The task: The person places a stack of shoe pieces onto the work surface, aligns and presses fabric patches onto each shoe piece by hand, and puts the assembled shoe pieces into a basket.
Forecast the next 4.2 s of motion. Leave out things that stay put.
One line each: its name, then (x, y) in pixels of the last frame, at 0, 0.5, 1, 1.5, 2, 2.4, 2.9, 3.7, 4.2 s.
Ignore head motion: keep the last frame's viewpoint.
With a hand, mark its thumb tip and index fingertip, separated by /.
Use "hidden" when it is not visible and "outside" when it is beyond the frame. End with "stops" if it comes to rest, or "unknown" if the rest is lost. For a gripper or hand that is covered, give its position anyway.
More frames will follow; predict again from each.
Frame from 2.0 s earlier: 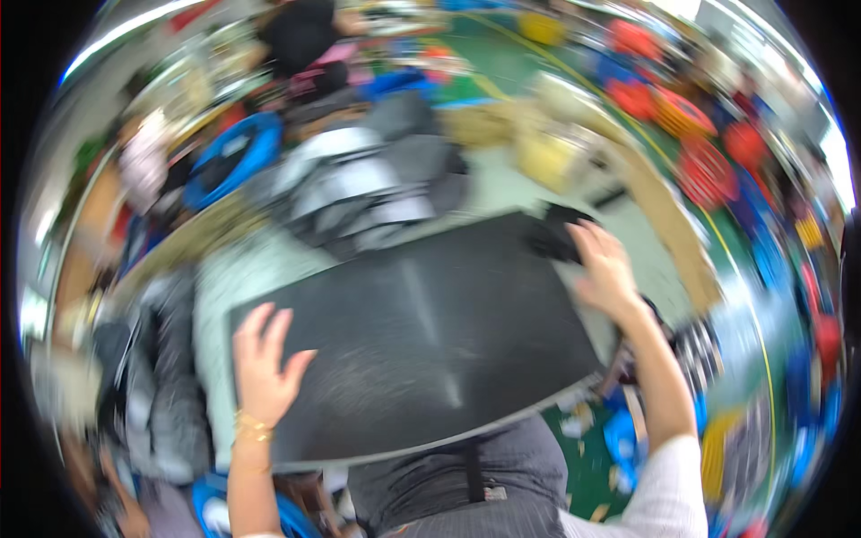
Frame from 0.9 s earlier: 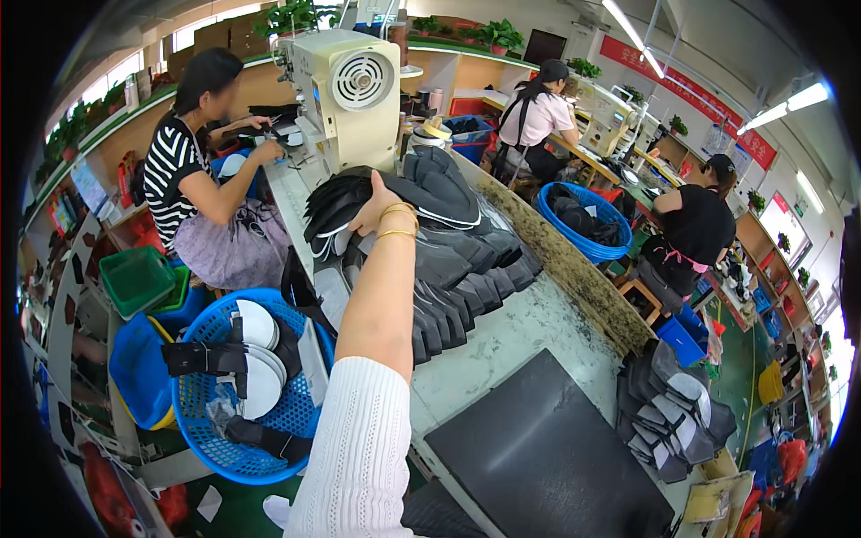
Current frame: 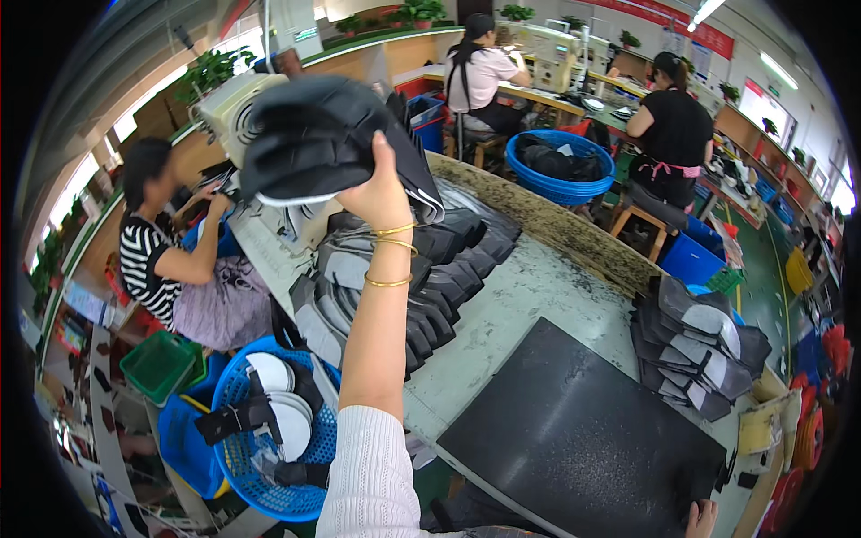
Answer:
stack of black and white shoe pieces: (320, 141) (551, 371) (550, 388) (598, 400) (586, 401) stops
black shoe piece with white toe: hidden hidden hidden hidden (594, 442) (587, 454) (576, 511) (562, 521) (563, 521)
black fabric patch: hidden hidden hidden hidden hidden hidden (688, 467) (545, 518) (549, 515)
left hand: (378, 131)/(348, 136) (573, 419)/(596, 419) (516, 417)/(575, 388) (566, 449)/(600, 401) (573, 467)/(589, 452) (551, 466)/(561, 458) (534, 524)/(550, 517) (534, 510)/(537, 484) (541, 507)/(547, 489)
right hand: (695, 505)/(702, 498) (690, 483)/(708, 456) (579, 491)/(596, 441) (676, 472)/(697, 445) (680, 504)/(701, 489) outside/(705, 525) (694, 463)/(701, 453) (565, 516)/(579, 502) (567, 510)/(586, 497)

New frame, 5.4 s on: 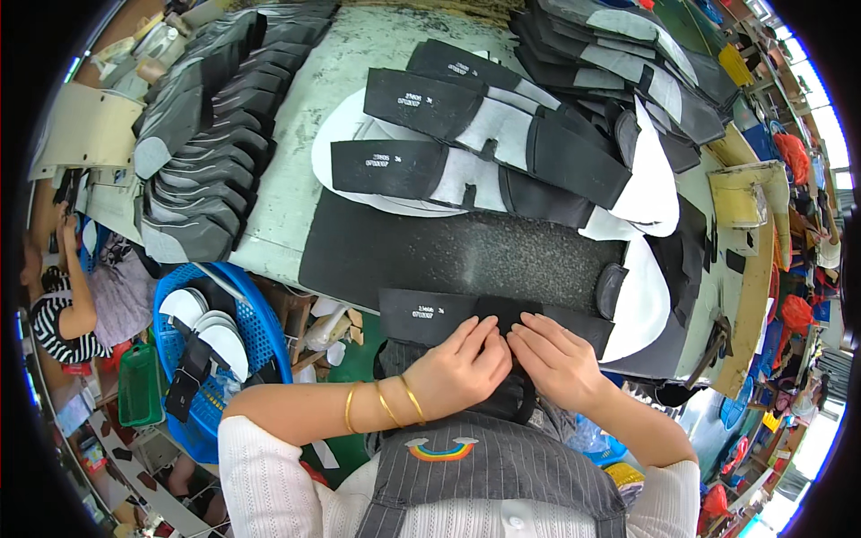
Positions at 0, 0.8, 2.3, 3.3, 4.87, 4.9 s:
black shoe piece with white toe: (518, 324) (473, 392) stops
black shoe piece with white toe: (514, 137) (514, 137) (523, 321) (513, 315) (512, 308) (511, 308)
black fabric patch: (506, 317) (457, 390) stops
black fabric patch: hidden hidden (500, 326) (501, 310) (492, 304) (496, 303)
left hand: (485, 363)/(495, 345) (467, 326)/(468, 309) (485, 319)/(477, 279) (475, 350)/(502, 305) (441, 339)/(454, 274) (414, 326)/(428, 264)
right hand: (527, 362)/(513, 330) (610, 330)/(611, 324) (520, 327)/(528, 290) (528, 350)/(509, 322) (507, 349)/(497, 311) (507, 350)/(498, 311)

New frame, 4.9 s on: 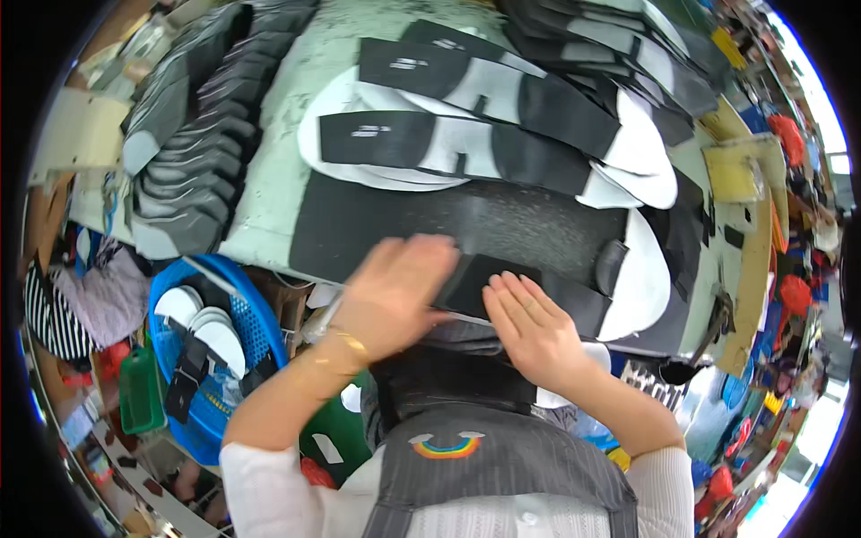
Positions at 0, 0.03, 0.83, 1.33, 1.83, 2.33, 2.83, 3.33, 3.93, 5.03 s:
black shoe piece with white toe: (509, 289) (508, 289) (463, 376) (473, 375) stops
black shoe piece with white toe: (504, 95) (504, 95) (504, 95) (499, 108) (529, 233) (501, 304) (502, 299) (499, 299) (499, 294) (491, 285)
black fabric patch: (487, 285) (491, 285) (448, 374) (456, 373) stops
black fabric patch: hidden hidden hidden hidden (631, 285) (548, 291) (484, 297) (490, 296) (497, 280) (485, 275)
left hand: (437, 324)/(446, 256) (409, 313)/(420, 247) (419, 400)/(429, 383) (455, 145)/(471, 96) (497, 269)/(519, 248) (486, 331)/(485, 284) (466, 288)/(448, 250) (464, 290)/(471, 274) (464, 328)/(489, 294) (453, 320)/(472, 289)
right hand: (506, 332)/(493, 292) (505, 332)/(494, 293) (599, 341)/(601, 324) (705, 263)/(711, 249) (629, 285)/(645, 270) (577, 286)/(581, 265) (506, 303)/(523, 270) (506, 294)/(520, 263) (517, 318)/(507, 296) (489, 336)/(486, 302)

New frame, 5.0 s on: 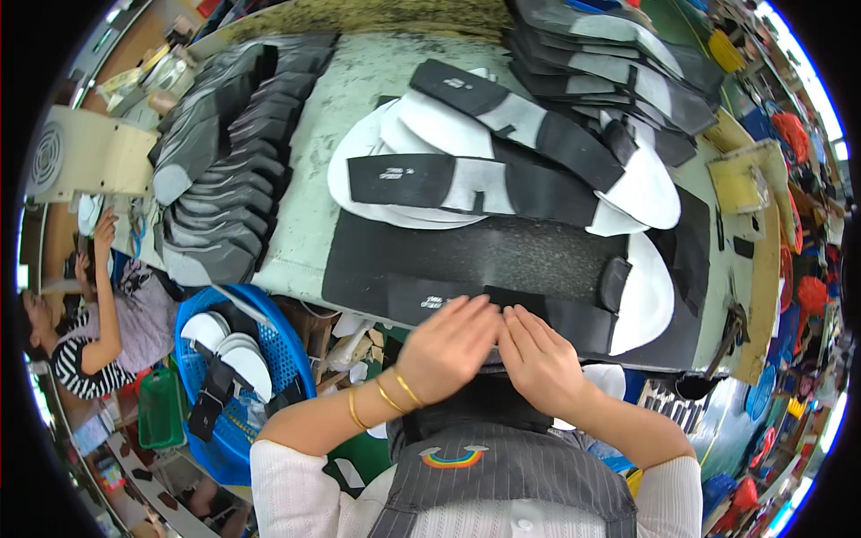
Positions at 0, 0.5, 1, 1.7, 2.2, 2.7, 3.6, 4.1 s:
black shoe piece with white toe: (514, 312) (509, 315) (523, 313) (523, 377) (513, 398) stops
black shoe piece with white toe: (527, 126) (527, 126) (527, 126) (527, 126) (530, 134) (559, 152) (531, 341) (526, 328)
black fabric patch: (509, 303) (503, 313) (514, 303) (501, 374) (490, 392) stops
black fabric patch: hidden hidden hidden hidden (671, 250) (700, 272) (515, 346) (514, 332)
left hand: (478, 345)/(496, 316) (432, 349)/(386, 280) (485, 382)/(505, 338) (473, 404)/(492, 390) (499, 150)/(505, 119) (525, 164)/(527, 156) (502, 333)/(485, 289) (495, 318)/(485, 290)
right hand: (512, 359)/(510, 327) (520, 355)/(511, 324) (517, 355)/(510, 328) (616, 310)/(621, 292) (681, 246)/(690, 241) (714, 286)/(718, 280) (533, 339)/(543, 310) (532, 326)/(547, 301)

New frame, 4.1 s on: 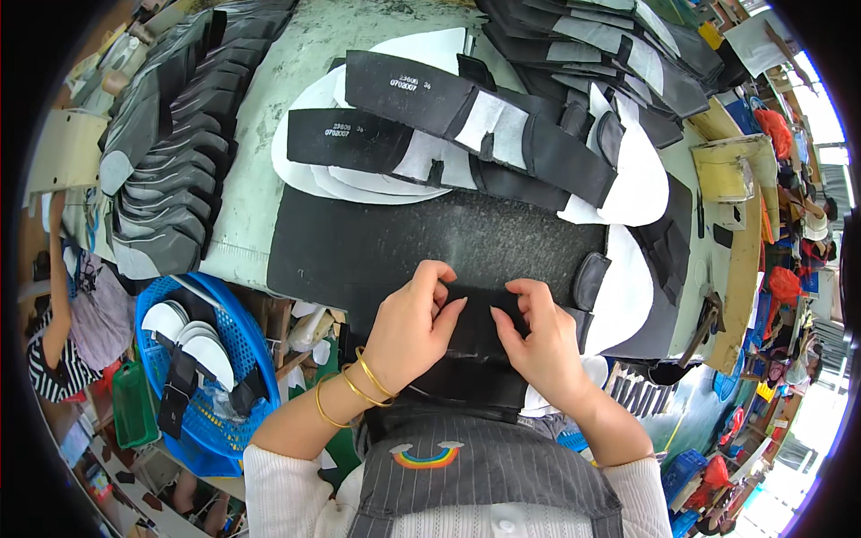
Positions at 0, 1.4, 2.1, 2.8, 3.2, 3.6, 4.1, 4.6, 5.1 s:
black shoe piece with white toe: (464, 383) (464, 383) (464, 383) (464, 383) (464, 383) (464, 383) (464, 383) (426, 375) (417, 369)
black shoe piece with white toe: (491, 320) (488, 321) (498, 312) (486, 295) (485, 302) (491, 292) (487, 290) (465, 367) (465, 367)
black fabric patch: (451, 383) hidden hidden hidden hidden hidden hidden (416, 374) (408, 367)
black fabric patch: (478, 321) (475, 310) (479, 307) (478, 294) (472, 293) (480, 283) (477, 291) (486, 302) (486, 302)
left hand: (457, 306)/(445, 275) (459, 359)/(467, 342) (453, 344)/(470, 329) (479, 361)/(478, 289) (453, 369)/(447, 299) (462, 356)/(477, 290) (440, 410)/(448, 379) (364, 376)/(373, 354) (393, 348)/(372, 329)
right hand: (498, 314)/(514, 287) (497, 371)/(495, 328) (544, 372)/(585, 322) (503, 337)/(491, 298) (503, 338)/(489, 301) (507, 329)/(493, 294) (527, 330)/(507, 308) (443, 410)/(437, 373) (443, 409)/(439, 374)

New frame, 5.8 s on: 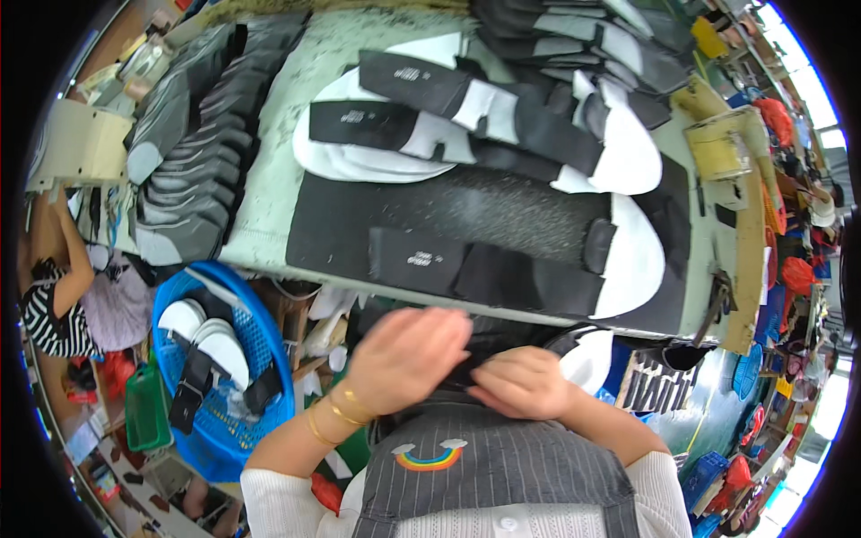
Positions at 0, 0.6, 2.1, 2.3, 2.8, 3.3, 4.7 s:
black shoe piece with white toe: (504, 114) (504, 114) (504, 114) (504, 114) (504, 114) (490, 292) (498, 288)
black fabric patch: hidden hidden (553, 382) (559, 403) (583, 368) (535, 274) (504, 278)
left hand: (453, 345)/(456, 322) (450, 361)/(456, 335) (531, 400)/(500, 387) (528, 427)/(485, 414) (536, 388)/(519, 377) (469, 314)/(480, 295) (482, 295)/(495, 274)
right hand: (477, 390)/(481, 375) (635, 284)/(636, 275) (554, 381)/(575, 367) (561, 394)/(575, 384) (585, 356)/(606, 350) (562, 273)/(560, 250) (509, 264)/(514, 241)

